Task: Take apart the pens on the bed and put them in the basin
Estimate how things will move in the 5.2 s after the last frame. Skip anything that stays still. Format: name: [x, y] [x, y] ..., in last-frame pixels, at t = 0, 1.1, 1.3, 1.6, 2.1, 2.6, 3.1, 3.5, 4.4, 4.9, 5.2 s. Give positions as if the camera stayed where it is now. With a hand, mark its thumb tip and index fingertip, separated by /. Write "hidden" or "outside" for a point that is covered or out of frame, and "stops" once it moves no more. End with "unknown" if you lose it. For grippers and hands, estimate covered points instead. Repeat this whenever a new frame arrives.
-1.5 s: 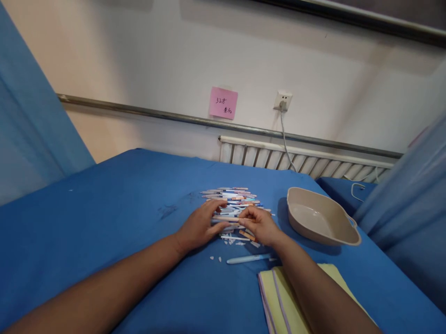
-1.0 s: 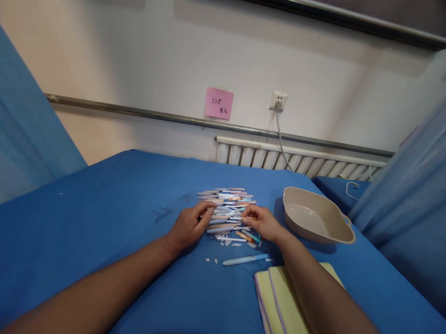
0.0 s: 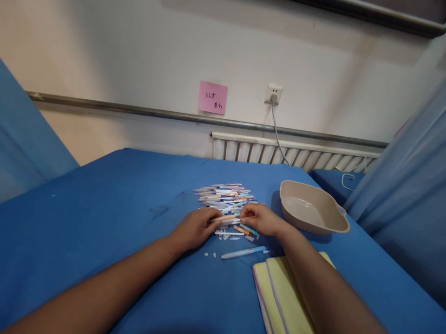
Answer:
light blue pen: [243, 252] [228, 231] [226, 231] [227, 234] [222, 233] [222, 232] [222, 232] [224, 230] [223, 226] [226, 222] [229, 221]
left hand: [221, 223]/[223, 222] [222, 241]/[226, 229] [218, 235]/[221, 237] [221, 239]/[227, 233] [220, 236]/[223, 226] [215, 229]/[219, 225] [210, 233]/[209, 231] [219, 235]/[218, 234] [217, 231]/[217, 230] [215, 230]/[213, 229] [221, 233]/[225, 227]
right hand: [241, 221]/[243, 221] [239, 238]/[235, 236] [234, 235]/[234, 237] [236, 237]/[236, 240] [235, 236]/[232, 236] [234, 236]/[232, 236] [244, 229]/[242, 228] [240, 231]/[238, 232] [239, 232]/[234, 229] [249, 221]/[245, 218] [249, 219]/[244, 216]

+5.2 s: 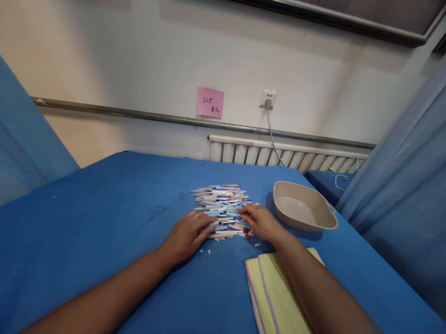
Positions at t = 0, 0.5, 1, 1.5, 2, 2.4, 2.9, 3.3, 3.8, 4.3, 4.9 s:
light blue pen: [224, 221] [218, 232] [211, 244] stops
short peach and orange pen piece: hidden [250, 232] [249, 230] [233, 235] [221, 234] [215, 237] [223, 237] stops
thin white pen refill: hidden hidden hidden hidden hidden hidden hidden hidden [222, 221] [224, 220] [236, 209]
left hand: [215, 231]/[220, 226] [227, 243]/[231, 224] [216, 273]/[222, 235] [226, 243]/[227, 216] [221, 236]/[223, 211] [215, 235]/[221, 212] [202, 211]/[209, 204] [203, 214]/[210, 212] [201, 210]/[207, 207] [207, 213]/[210, 211] [205, 213]/[208, 214]
right hand: [243, 218]/[239, 215] [258, 244]/[253, 234] [269, 233]/[271, 224] [238, 239]/[240, 228] [224, 229]/[227, 224] [221, 243]/[226, 235] [231, 221]/[231, 224] [226, 231]/[225, 231] [232, 225]/[232, 226] [231, 220]/[232, 221] [236, 205]/[235, 208]

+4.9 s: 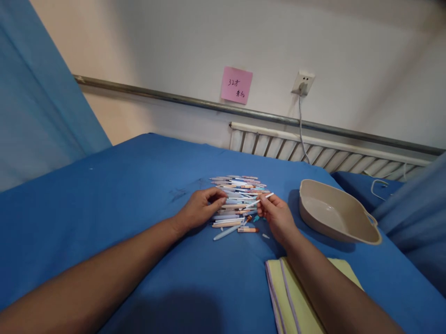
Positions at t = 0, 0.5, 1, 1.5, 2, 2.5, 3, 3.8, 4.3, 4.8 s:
light blue pen: [226, 232] [226, 232] [226, 232] [226, 232] [226, 232] [234, 232] [230, 215] [232, 228] [235, 223] [235, 224]
thin white pen refill: [259, 201] [256, 204] [255, 204] [255, 205] [256, 205] [256, 204] [264, 198] [255, 205] [247, 210] [247, 211]
left hand: [226, 201]/[228, 202] [214, 218]/[214, 221] [226, 238]/[220, 236] [208, 219]/[208, 219] [216, 219]/[217, 220] [231, 246]/[229, 238] [228, 220]/[231, 221] [237, 229]/[236, 233] [238, 225]/[239, 230] [239, 225]/[237, 232]
right hand: [260, 196]/[257, 200] [257, 200]/[258, 204] [254, 201]/[256, 204] [254, 201]/[256, 204] [253, 202]/[255, 205] [262, 195]/[257, 202] [271, 192]/[267, 201] [259, 198]/[258, 201] [248, 205]/[246, 216] [250, 204]/[245, 213]

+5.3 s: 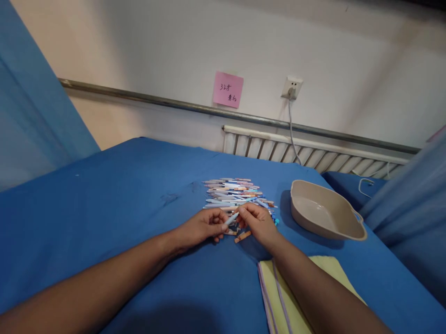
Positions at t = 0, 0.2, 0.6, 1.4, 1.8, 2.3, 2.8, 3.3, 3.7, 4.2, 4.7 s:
light blue pen: [231, 221] [232, 214] [227, 212] [222, 201] [201, 215] [218, 213] [218, 211] [215, 213] [220, 231] [214, 219] [213, 212]
thin white pen refill: [238, 212] [243, 204] [252, 193] hidden hidden hidden hidden hidden hidden hidden hidden
left hand: [232, 227]/[229, 227] [231, 221]/[230, 225] [230, 214]/[230, 216] [232, 209]/[222, 205] [217, 215]/[212, 219] [228, 213]/[226, 218] [224, 213]/[225, 214] [221, 217]/[222, 214] [221, 238]/[228, 228] [221, 227]/[224, 217] [222, 219]/[220, 210]
right hand: [239, 209]/[237, 216] [249, 201]/[240, 211] [262, 191]/[255, 196] [238, 200]/[236, 205] [236, 210]/[233, 215] [234, 222]/[231, 230] [235, 220]/[233, 223] [245, 213]/[244, 216] [248, 213]/[245, 217] [235, 226]/[233, 225] [228, 234]/[230, 232]

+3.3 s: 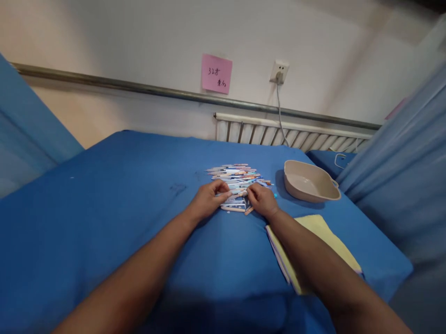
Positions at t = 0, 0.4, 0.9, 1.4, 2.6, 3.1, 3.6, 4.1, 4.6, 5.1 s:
light blue pen: [224, 194] [232, 207] [226, 198] [225, 193] [224, 191] [229, 196] [223, 189] [227, 195] stops
left hand: [232, 196]/[231, 194] [234, 212]/[238, 204] [234, 203]/[233, 195] [234, 197]/[230, 191] [234, 193]/[229, 192] [235, 198]/[231, 190] [229, 196]/[226, 195] [230, 201]/[229, 202] [231, 200]/[232, 198] [231, 195]/[227, 187]
right hand: [248, 192]/[247, 194] [251, 191]/[249, 194] [243, 202]/[241, 202] [238, 208]/[239, 207] [238, 207]/[237, 207] [239, 207]/[238, 208] [238, 208]/[236, 209] [237, 210]/[235, 210] [238, 210]/[236, 210] [239, 204]/[236, 203]

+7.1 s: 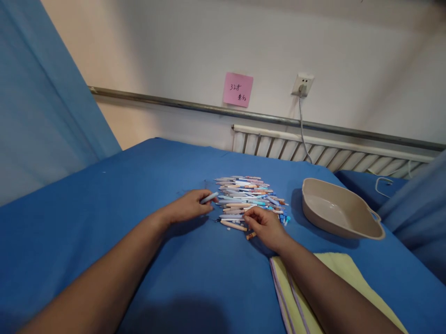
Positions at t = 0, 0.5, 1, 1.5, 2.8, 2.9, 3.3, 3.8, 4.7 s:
light blue pen: [210, 198] [210, 206] [226, 209] [214, 195] [222, 207] [225, 211] [234, 219] stops
left hand: [215, 209]/[217, 205] [215, 215]/[212, 215] [242, 219]/[236, 219] [229, 202]/[224, 207] [231, 211]/[226, 217] [232, 215]/[228, 218] [243, 226]/[247, 223] [244, 226]/[245, 227] [245, 226]/[246, 233]
right hand: [245, 219]/[244, 220] [244, 220]/[243, 221] [238, 223]/[239, 221] [247, 212]/[249, 216] [248, 209]/[249, 214] [247, 209]/[248, 214] [248, 210]/[248, 214] [245, 214]/[246, 217] [247, 211]/[244, 215]

